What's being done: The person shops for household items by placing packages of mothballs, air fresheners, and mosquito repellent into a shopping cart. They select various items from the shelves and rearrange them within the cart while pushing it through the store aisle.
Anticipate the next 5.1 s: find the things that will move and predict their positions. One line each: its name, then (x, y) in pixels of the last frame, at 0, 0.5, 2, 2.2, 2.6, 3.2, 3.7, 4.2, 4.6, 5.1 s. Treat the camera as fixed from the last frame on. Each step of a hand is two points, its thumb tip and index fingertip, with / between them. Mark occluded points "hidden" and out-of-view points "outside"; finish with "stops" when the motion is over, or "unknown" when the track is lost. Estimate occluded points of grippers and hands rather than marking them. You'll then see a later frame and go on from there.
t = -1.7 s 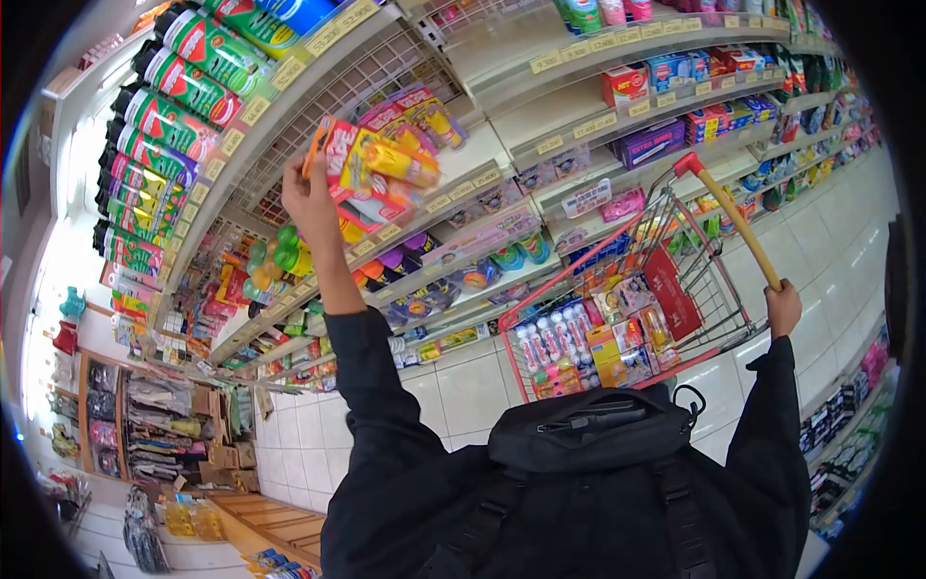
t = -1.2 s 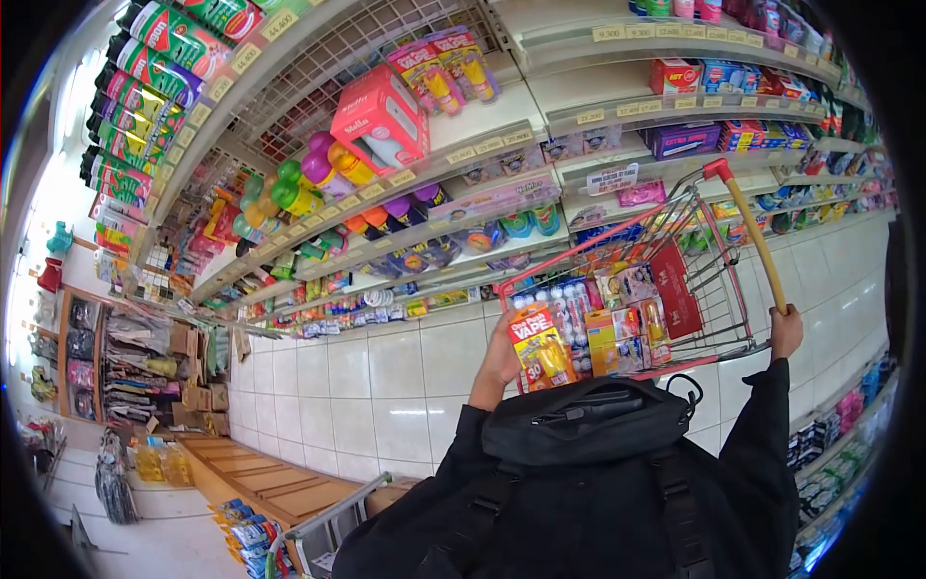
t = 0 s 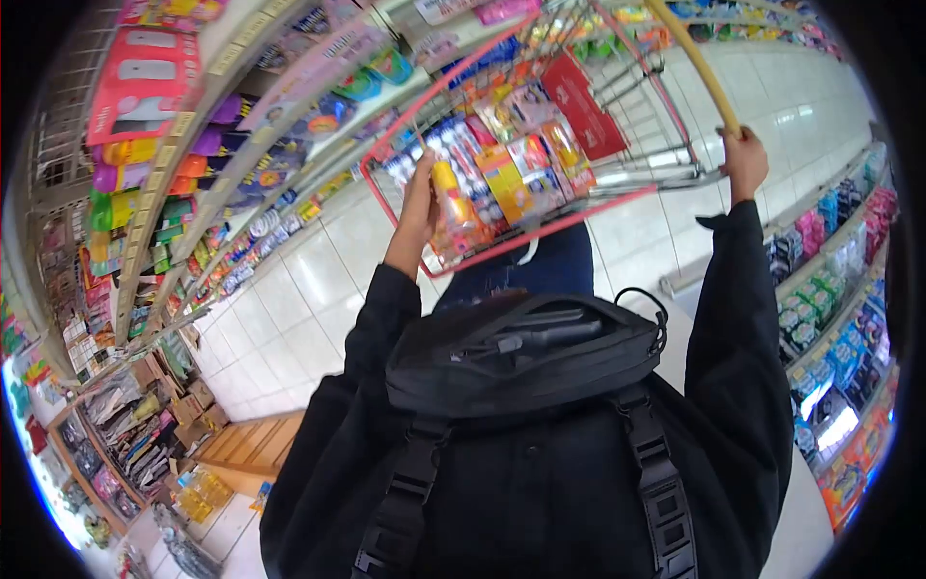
red shopping cart: (528, 145) (529, 148) (529, 143) (529, 136) (524, 141) (536, 135) (589, 179) (606, 181) (599, 178) (593, 182)
yellow Vape mosquito repellent package: (454, 206) (497, 203) (486, 195) (487, 195) (539, 209) stops
left hand: (427, 155)/(442, 164) (507, 180)/(451, 160) (493, 217)/(507, 178) (488, 214)/(482, 174) (426, 244)/(405, 226) (408, 239)/(415, 235) (443, 260)/(444, 253) (459, 253)/(461, 256) (463, 250)/(470, 255) (468, 248)/(468, 259)
right hand: (722, 129)/(730, 131) (719, 126)/(733, 130) (720, 126)/(731, 130) (722, 127)/(733, 130) (721, 129)/(733, 132) (717, 134)/(726, 147) (750, 174)/(758, 186) (765, 189)/(770, 199) (769, 190)/(771, 195) (772, 202)/(775, 207)

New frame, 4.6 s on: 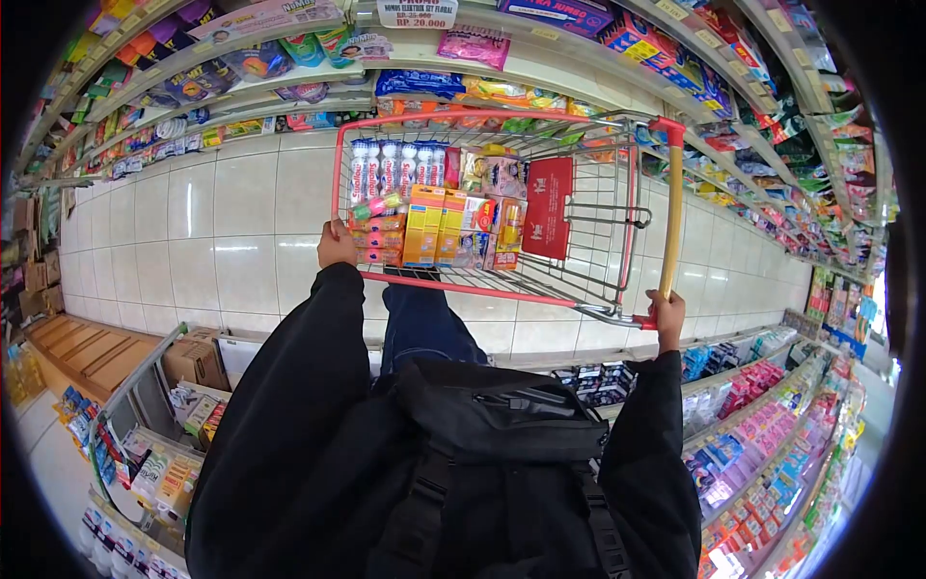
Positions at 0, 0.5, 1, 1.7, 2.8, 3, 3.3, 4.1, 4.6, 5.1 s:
red shopping cart: (492, 210) (485, 210) (489, 205) (474, 204) (476, 202) (474, 202) (476, 205) (466, 242) (463, 253) (467, 257)
pack of green and pink mothballs: (375, 207) (375, 207) (375, 207) (375, 207) (370, 229) (370, 229) (369, 228) (394, 214) stops
left hand: (336, 216)/(339, 228) (341, 217)/(335, 230) (343, 230)/(342, 236) (344, 228)/(343, 236) (345, 225)/(343, 234) (346, 226)/(344, 235) (346, 227)/(343, 235) (341, 230)/(340, 226) (343, 249)/(343, 247) (342, 257)/(342, 252)
right hand: (651, 292)/(652, 298) (650, 302)/(651, 309) (654, 293)/(660, 295) (385, 208)/(375, 188) (385, 229)/(381, 220) (383, 230)/(376, 215) (378, 233)/(371, 212) (612, 267)/(667, 261) (624, 265)/(665, 257) (623, 277)/(646, 275)

